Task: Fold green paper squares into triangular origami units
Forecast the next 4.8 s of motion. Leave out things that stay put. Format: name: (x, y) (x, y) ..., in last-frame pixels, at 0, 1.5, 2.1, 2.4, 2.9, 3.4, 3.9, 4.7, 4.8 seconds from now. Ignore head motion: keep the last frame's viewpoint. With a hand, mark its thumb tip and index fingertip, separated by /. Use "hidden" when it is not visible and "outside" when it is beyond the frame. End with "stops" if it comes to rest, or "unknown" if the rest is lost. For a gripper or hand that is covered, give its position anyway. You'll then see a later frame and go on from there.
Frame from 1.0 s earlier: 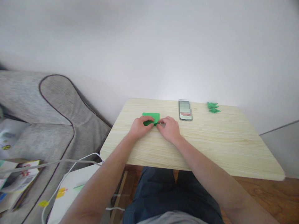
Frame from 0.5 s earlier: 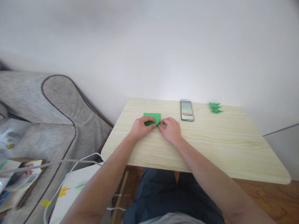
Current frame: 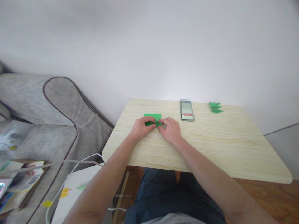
green paper sheet: (153, 119) (154, 120) (164, 122) (181, 138) (186, 145) (186, 144) (185, 143) stops
left hand: (155, 125)/(156, 123) (153, 121)/(154, 120) (159, 129)/(161, 127) (174, 146)/(178, 144) (179, 154)/(182, 155) (176, 154)/(179, 150) (176, 150)/(178, 151) (175, 151)/(181, 147) (175, 151)/(181, 147)
right hand: (159, 126)/(159, 123) (160, 125)/(160, 123) (168, 125)/(168, 114) (191, 141)/(186, 139) (197, 153)/(193, 148) (193, 146)/(192, 145) (188, 141)/(189, 142) (186, 140)/(187, 141) (186, 140)/(187, 141)

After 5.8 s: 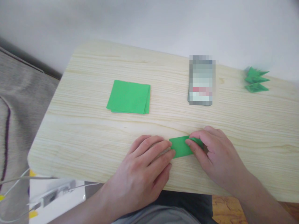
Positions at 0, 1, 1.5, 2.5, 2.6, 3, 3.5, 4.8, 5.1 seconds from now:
left hand: (168, 165)/(180, 156) (167, 166)/(180, 155) (169, 166)/(180, 154) (175, 159)/(180, 158) (178, 156)/(177, 158) (178, 155)/(177, 157) (177, 157)/(177, 158) (179, 160)/(183, 157) (179, 153)/(182, 152)
right hand: (189, 142)/(190, 143) (188, 142)/(190, 142) (195, 139)/(195, 129) (193, 139)/(194, 132) (193, 138)/(195, 131) (194, 138)/(195, 137) (190, 148)/(198, 136) (205, 146)/(198, 139) (205, 144)/(198, 138)

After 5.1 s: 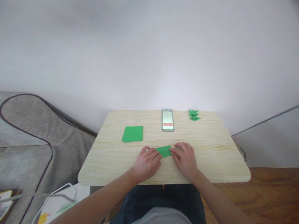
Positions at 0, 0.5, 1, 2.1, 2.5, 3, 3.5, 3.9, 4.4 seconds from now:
green paper sheet: (163, 152) (177, 118) (169, 107) (162, 105) (165, 106) (165, 115) (166, 106) (167, 106) (169, 107)
left hand: (159, 159)/(162, 159) (170, 114)/(168, 109) (165, 102)/(163, 105) (158, 99)/(156, 91) (161, 104)/(160, 106) (162, 102)/(163, 110) (163, 102)/(163, 105) (164, 101)/(165, 104) (166, 105)/(166, 106)
right hand: (174, 153)/(170, 150) (176, 114)/(175, 115) (171, 104)/(170, 106) (169, 109)/(170, 97) (174, 103)/(170, 106) (173, 106)/(173, 107) (177, 104)/(178, 99) (177, 104)/(176, 104) (178, 102)/(177, 104)

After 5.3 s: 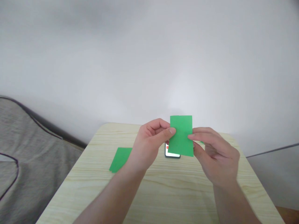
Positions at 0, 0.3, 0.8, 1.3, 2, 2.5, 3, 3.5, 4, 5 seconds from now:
green paper sheet: (181, 136) (180, 137) (184, 138) (184, 140) (185, 141) (185, 140) (185, 136) (181, 140) (184, 142) (181, 135)
left hand: (177, 129)/(171, 133) (179, 130)/(175, 132) (185, 137)/(184, 135) (176, 132)/(183, 135) (188, 138)/(183, 140) (187, 137)/(184, 139) (182, 136)/(180, 137) (184, 139)/(182, 139) (184, 136)/(181, 140) (179, 130)/(173, 134)
right hand: (192, 145)/(191, 137) (191, 148)/(190, 145) (192, 141)/(192, 138) (191, 140)/(195, 138) (194, 137)/(193, 135) (193, 140)/(191, 135) (192, 140)/(193, 135) (188, 143)/(187, 141) (189, 139)/(187, 139) (189, 138)/(187, 143)

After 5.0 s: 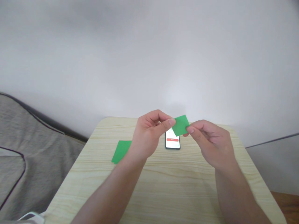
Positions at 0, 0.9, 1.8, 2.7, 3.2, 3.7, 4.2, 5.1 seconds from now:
green paper sheet: (180, 125) (187, 128) (185, 124) (184, 121) (194, 131) (183, 129) (179, 150) (175, 176)
left hand: (178, 120)/(172, 125) (184, 135)/(179, 139) (180, 128)/(180, 123) (180, 127)/(178, 127) (186, 143)/(183, 136) (179, 132)/(184, 114) (173, 152)/(177, 152) (167, 189)/(176, 187)
right hand: (189, 129)/(187, 133) (195, 122)/(192, 125) (195, 124)/(190, 118) (190, 131)/(191, 114) (193, 130)/(194, 114) (189, 132)/(190, 121) (193, 166)/(183, 161) (186, 188)/(181, 184)

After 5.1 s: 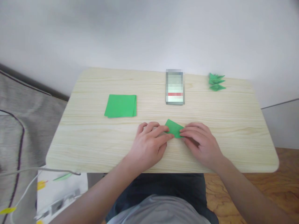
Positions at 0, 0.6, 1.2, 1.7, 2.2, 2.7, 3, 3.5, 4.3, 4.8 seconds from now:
left hand: (165, 139)/(174, 138) (165, 140)/(173, 138) (165, 140)/(173, 139) (165, 141)/(172, 138) (169, 143)/(177, 137) stops
right hand: (185, 139)/(180, 136) (181, 131)/(182, 131) (179, 131)/(181, 131) (178, 131)/(181, 130) (180, 130)/(182, 128) (180, 130)/(181, 129) (182, 130)/(182, 126) (187, 131)/(185, 127) (183, 132)/(181, 129) (180, 134)/(179, 130)

